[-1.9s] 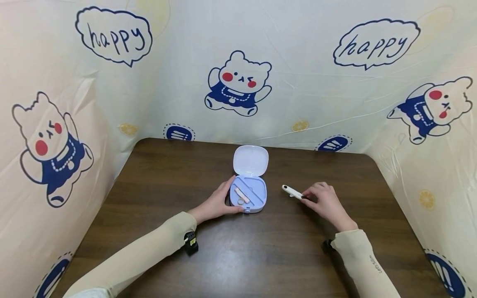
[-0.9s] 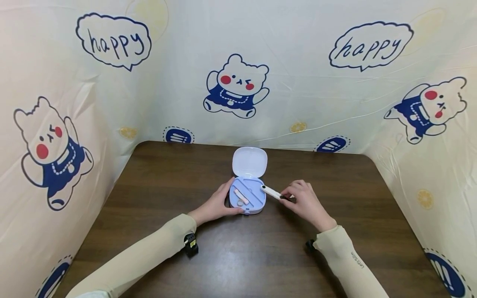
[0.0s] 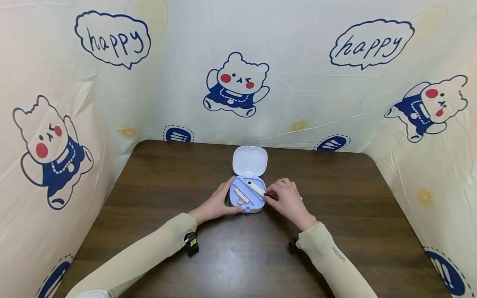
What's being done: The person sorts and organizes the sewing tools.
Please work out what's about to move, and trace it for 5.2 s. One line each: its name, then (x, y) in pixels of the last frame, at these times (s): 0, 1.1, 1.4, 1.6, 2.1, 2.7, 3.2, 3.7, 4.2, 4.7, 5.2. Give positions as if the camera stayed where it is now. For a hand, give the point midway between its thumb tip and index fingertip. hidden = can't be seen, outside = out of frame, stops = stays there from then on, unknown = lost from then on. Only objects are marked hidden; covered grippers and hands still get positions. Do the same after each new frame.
white thread snips with dark cap: (259, 190) (248, 189) (247, 188) (247, 189) (246, 189) (246, 188) (246, 189) stops
right hand: (258, 197) (245, 196) (245, 196) (245, 196) (245, 197) (245, 196) (247, 195) (256, 192) (269, 190) (282, 190) (292, 194)

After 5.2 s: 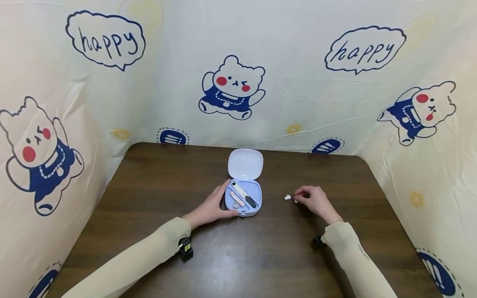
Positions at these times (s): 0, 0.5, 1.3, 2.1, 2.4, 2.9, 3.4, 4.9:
small white button: (296, 201) (295, 200) (297, 200) (298, 199) (298, 200) (297, 198) (292, 194) (261, 187)
right hand: (288, 197) (289, 201) (291, 200) (291, 199) (292, 199) (292, 198) (287, 193) (254, 190)

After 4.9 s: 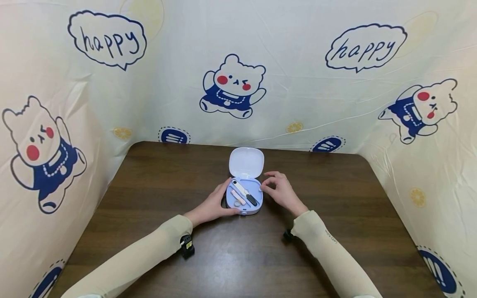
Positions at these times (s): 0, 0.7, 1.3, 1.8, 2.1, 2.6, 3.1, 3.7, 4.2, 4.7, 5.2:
right hand: (255, 189) (249, 192) (249, 192) (257, 188) (265, 188) (278, 190) (284, 193) stops

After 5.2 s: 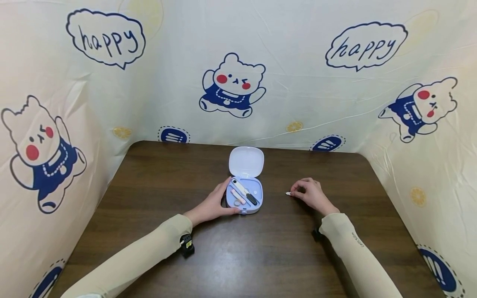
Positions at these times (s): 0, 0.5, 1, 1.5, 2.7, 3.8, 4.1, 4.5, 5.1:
small white needle threader: (289, 193) (287, 191) (280, 190) (270, 185) (256, 183) (253, 185) stops
right hand: (285, 194) (284, 191) (276, 190) (267, 186) (251, 184) (248, 185) (250, 180) (257, 163) (254, 150)

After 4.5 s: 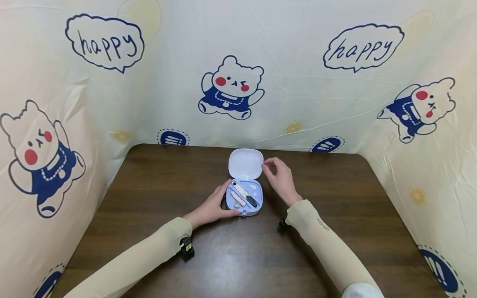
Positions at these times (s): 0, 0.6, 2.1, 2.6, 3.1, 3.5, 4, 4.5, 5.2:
hinged lid of lavender sewing case: (246, 164) (246, 164) (246, 170) (245, 177) (245, 184) (245, 190) (244, 192) stops
right hand: (257, 165) (253, 151) (252, 166) (251, 179) (249, 190) (248, 198) (247, 203) (247, 205) (245, 200)

